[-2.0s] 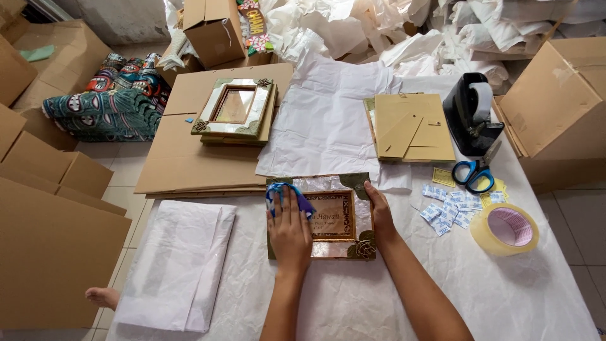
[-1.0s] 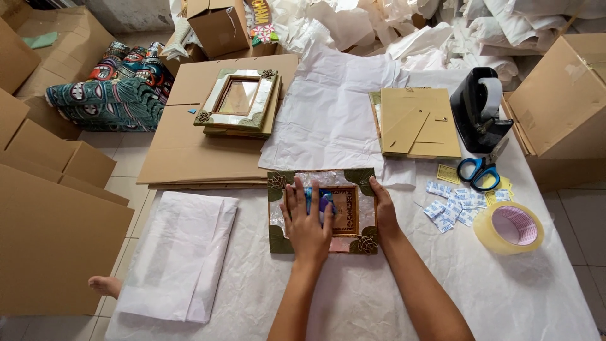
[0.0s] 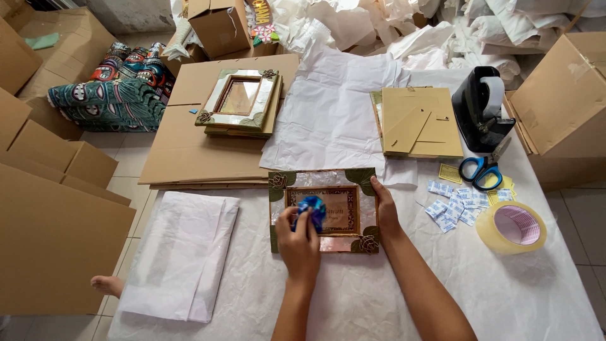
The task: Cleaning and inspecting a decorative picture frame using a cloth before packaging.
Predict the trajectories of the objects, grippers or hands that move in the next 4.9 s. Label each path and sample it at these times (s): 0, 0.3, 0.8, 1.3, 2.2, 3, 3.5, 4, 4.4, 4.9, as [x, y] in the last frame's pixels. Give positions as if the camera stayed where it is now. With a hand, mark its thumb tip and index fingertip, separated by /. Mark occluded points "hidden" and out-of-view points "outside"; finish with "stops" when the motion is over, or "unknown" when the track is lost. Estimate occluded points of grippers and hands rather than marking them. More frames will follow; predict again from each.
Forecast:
blue multicolored cloth: [311, 212] [307, 211] [347, 215] [303, 205] [323, 190] [323, 186] [307, 185] [314, 188] [311, 181] [314, 180]
left hand: [310, 219]/[311, 214] [307, 223]/[304, 208] [344, 227]/[352, 213] [308, 221]/[306, 200] [335, 203]/[330, 181] [337, 205]/[327, 182] [327, 200]/[318, 176] [327, 200]/[321, 178] [318, 187]/[311, 165] [325, 196]/[327, 175]

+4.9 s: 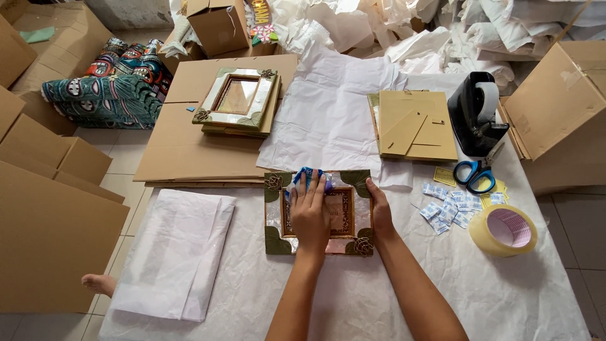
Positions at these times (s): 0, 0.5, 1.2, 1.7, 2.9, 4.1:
blue multicolored cloth: [312, 181] [337, 186] [306, 181] [331, 182] [288, 206] [283, 216]
left hand: [321, 198]/[324, 176] [345, 200]/[349, 187] [317, 195]/[315, 179] [340, 199]/[342, 180] [297, 220]/[292, 198] [290, 229]/[280, 209]

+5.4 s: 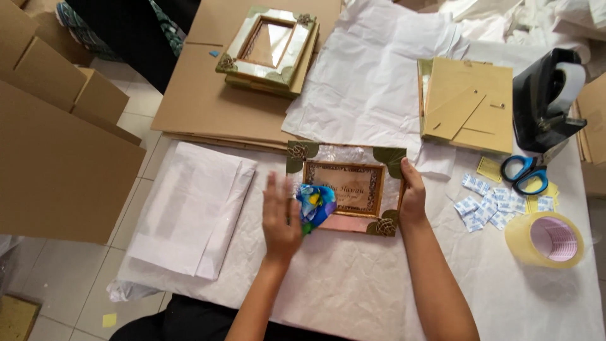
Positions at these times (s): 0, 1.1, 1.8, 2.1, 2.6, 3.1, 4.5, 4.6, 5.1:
blue multicolored cloth: [315, 206] [315, 213] [315, 213] [329, 213] [308, 210] [334, 215] [319, 201] [319, 202] [339, 207]
left hand: [296, 201]/[289, 176] [278, 177]/[294, 168] [277, 178]/[293, 169] [278, 178]/[293, 168] [274, 179]/[291, 169] [273, 180]/[292, 169] [281, 178]/[292, 169] stops
right hand: [400, 158]/[382, 153] [317, 220]/[311, 218] [319, 223]/[304, 218] [337, 217]/[328, 221] [309, 226]/[303, 218] [338, 219]/[339, 223] [315, 222]/[304, 206] [318, 222]/[307, 210] [345, 213]/[335, 213]

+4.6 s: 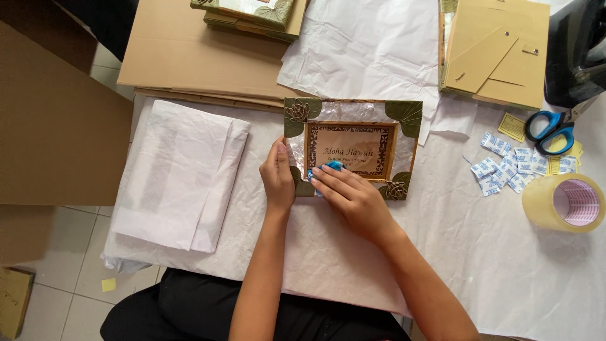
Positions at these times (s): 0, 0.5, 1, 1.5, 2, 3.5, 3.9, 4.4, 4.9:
blue multicolored cloth: [325, 171] [348, 177] [321, 172] [333, 173] [323, 174] [319, 139] [305, 140] [306, 168] [294, 146]
left hand: [278, 144]/[291, 131] [279, 146]/[291, 134] [279, 144]/[292, 132] [279, 145]/[292, 132] [280, 145]/[292, 132] [271, 148]/[293, 133] [266, 152]/[292, 133] [266, 153]/[291, 135] [263, 156]/[291, 135]
right hand: [324, 194]/[311, 181] [354, 183]/[343, 183] [321, 193]/[307, 179] [337, 187]/[324, 176] [320, 195]/[310, 181] [316, 163]/[303, 146] [290, 169]/[281, 142] [296, 195]/[284, 180] [294, 170]/[278, 154]

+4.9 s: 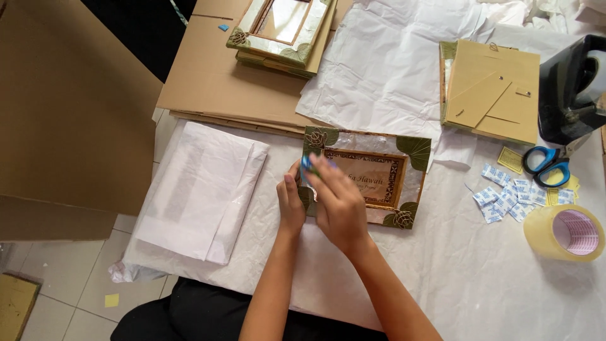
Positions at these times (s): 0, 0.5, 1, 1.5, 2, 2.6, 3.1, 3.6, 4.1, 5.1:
blue multicolored cloth: [315, 166] [317, 143] [311, 160] [341, 141] [362, 141] [368, 147] [341, 149] [386, 139] [350, 146] [363, 146]
left hand: [285, 174]/[310, 158] [286, 170]/[316, 178] [284, 176]/[308, 171] [290, 174]/[309, 158] [289, 174]/[308, 157] [287, 176]/[308, 160] [291, 175]/[307, 158] [296, 172]/[309, 156] stops
right hand: [314, 188]/[300, 172] [296, 170]/[295, 142] [307, 182]/[297, 169] [317, 162]/[320, 134] [336, 161]/[346, 134] [375, 162]/[368, 151] [341, 168]/[335, 147] [380, 157]/[394, 132] [346, 168]/[342, 147] [363, 164]/[358, 152]

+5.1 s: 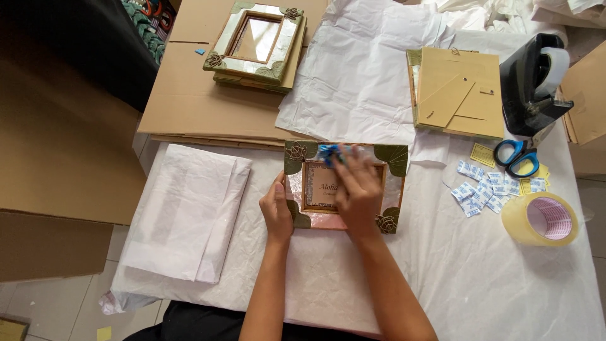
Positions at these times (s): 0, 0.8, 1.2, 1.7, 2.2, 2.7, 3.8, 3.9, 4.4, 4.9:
blue multicolored cloth: [335, 153] [344, 148] [378, 145] [368, 148] [378, 148] [355, 147] [358, 148] [355, 150] [381, 145] [357, 149]
right hand: [337, 171]/[331, 159] [337, 172]/[329, 151] [376, 163]/[378, 140] [355, 167]/[354, 141] [373, 159]/[379, 138] [340, 165]/[356, 138] [352, 163]/[362, 137] [354, 166]/[358, 139] [366, 158]/[383, 136] [349, 167]/[355, 139]

